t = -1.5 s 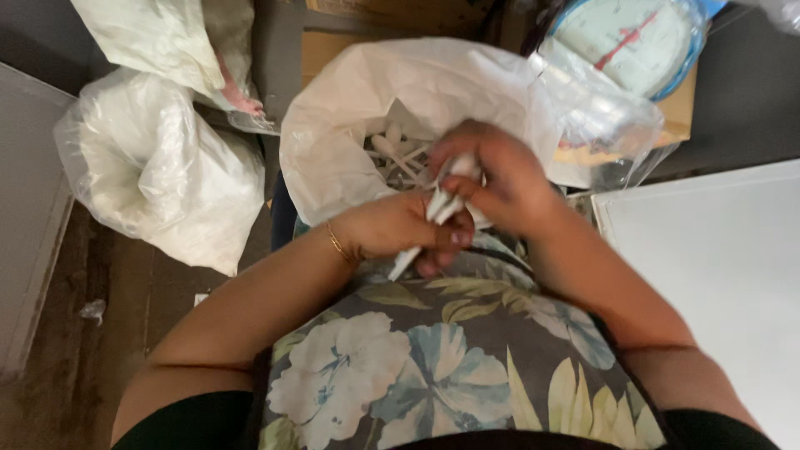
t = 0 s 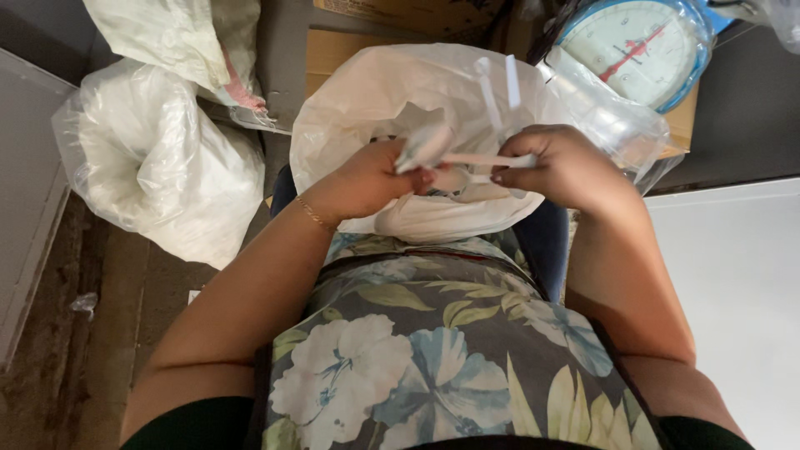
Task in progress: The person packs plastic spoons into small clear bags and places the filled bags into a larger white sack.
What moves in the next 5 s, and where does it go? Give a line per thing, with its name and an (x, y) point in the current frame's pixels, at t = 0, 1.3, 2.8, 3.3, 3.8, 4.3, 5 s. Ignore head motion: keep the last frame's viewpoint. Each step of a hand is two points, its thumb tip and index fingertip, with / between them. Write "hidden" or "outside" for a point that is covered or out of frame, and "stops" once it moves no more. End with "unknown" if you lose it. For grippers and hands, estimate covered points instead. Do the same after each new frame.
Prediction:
bunch of white plastic spoons: (438, 153) (416, 173) (384, 137) (455, 207) (452, 196) (434, 200) (512, 224)
left hand: (434, 180)/(437, 167) (439, 186)/(450, 181) (407, 144)/(418, 152) (461, 250)/(459, 243) (472, 242)/(471, 238) (457, 244)/(468, 227) (490, 262)/(495, 235)
right hand: (500, 181)/(503, 168) (524, 142)/(532, 133) (518, 223)/(506, 199) (488, 222)/(496, 179) (503, 187)/(488, 139) (584, 206)/(571, 204) (523, 248)/(525, 205)

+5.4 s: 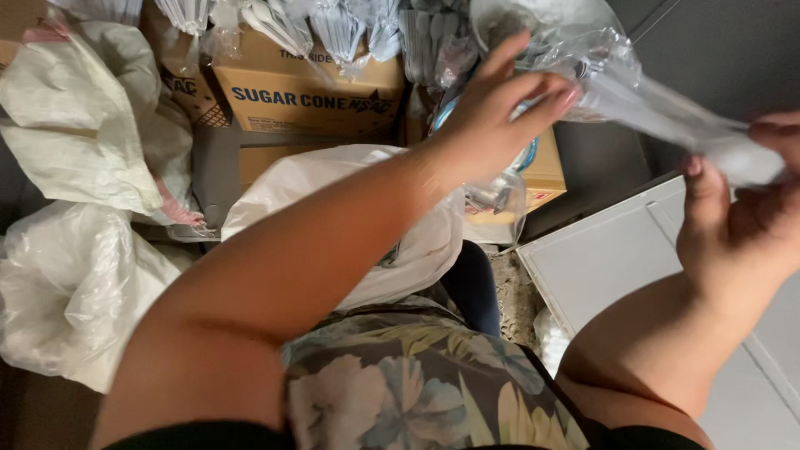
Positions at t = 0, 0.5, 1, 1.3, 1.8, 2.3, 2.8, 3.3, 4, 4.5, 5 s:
bunch of white plastic spoons: (694, 131) (610, 113) hidden hidden hidden hidden hidden hidden hidden hidden hidden
bunch of white plastic spoons: hidden hidden hidden hidden hidden hidden hidden (412, 244) (315, 189) (325, 200) (313, 200)
clear plastic bag of spoons: (581, 65) (607, 52) (625, 72) (581, 91) stops
left hand: (567, 111)/(562, 102) (616, 60)/(609, 67) (587, 35)/(583, 57) (457, 209)/(459, 173) (364, 305)/(366, 282) (362, 298)/(362, 277) (362, 295)/(360, 279) (425, 271)/(412, 199) (316, 175)/(327, 154) (346, 205)/(357, 182) (356, 213)/(367, 205)
right hand: (677, 179)/(730, 150) (594, 116)/(624, 88) (588, 101)/(582, 69) (423, 238)/(414, 218) (386, 250)/(382, 241) (390, 260)/(388, 250) (388, 267)/(382, 255) (439, 250)/(412, 227) (394, 234)/(387, 236) (388, 236)/(386, 248) (391, 249)/(384, 238)

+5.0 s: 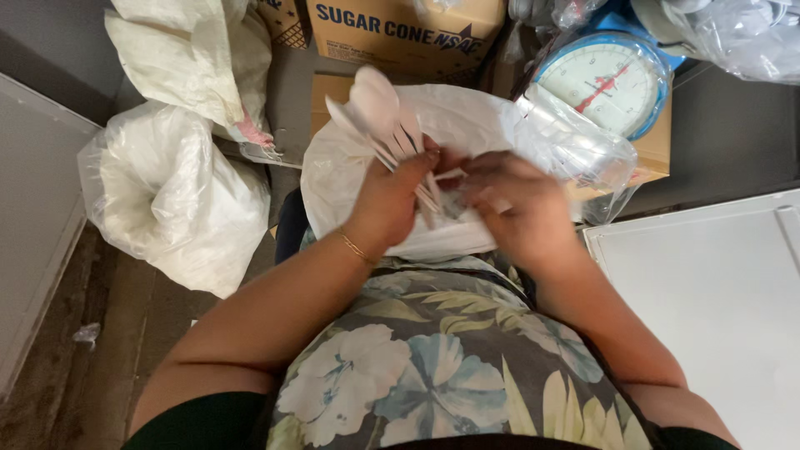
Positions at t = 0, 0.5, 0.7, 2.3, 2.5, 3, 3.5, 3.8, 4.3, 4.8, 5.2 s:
bunch of white plastic spoons: (390, 135) (440, 207) (447, 215) hidden hidden hidden hidden hidden hidden hidden hidden
bunch of white plastic spoons: hidden hidden hidden hidden hidden hidden hidden (445, 177) (446, 154) (430, 211) (409, 156)
left hand: (434, 156)/(446, 148) (471, 237)/(469, 219) (468, 242)/(474, 221) (616, 105)/(649, 47) (491, 203)/(514, 164) (408, 255)/(409, 241) (407, 256)/(404, 245) (414, 241)/(411, 232) (469, 149)/(485, 161) (435, 153)/(469, 164) (367, 103)/(411, 78)
right hand: (470, 199)/(468, 186) (459, 176)/(445, 146) (452, 206)/(442, 177) (666, 158)/(657, 138) (465, 195)/(454, 183) (445, 215)/(445, 200) (431, 218)/(432, 208) (465, 179)/(466, 165) (476, 198)/(463, 179) (480, 202)/(485, 197) (593, 166)/(584, 167)

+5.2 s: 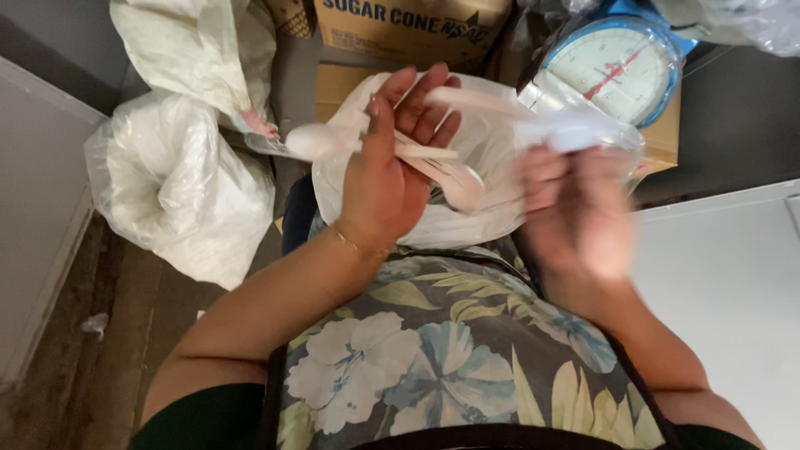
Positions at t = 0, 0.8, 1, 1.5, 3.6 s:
bunch of white plastic spoons: (412, 153) (476, 193) (466, 233) (467, 205) hidden
left hand: (371, 101)/(414, 76) (368, 127)/(418, 148) (458, 239)/(475, 235) (482, 247)/(475, 215) (603, 99)/(633, 58)
right hand: (595, 158)/(586, 159) (548, 172)/(536, 163) (518, 222)/(507, 196) (451, 194)/(469, 171) (561, 164)/(564, 152)

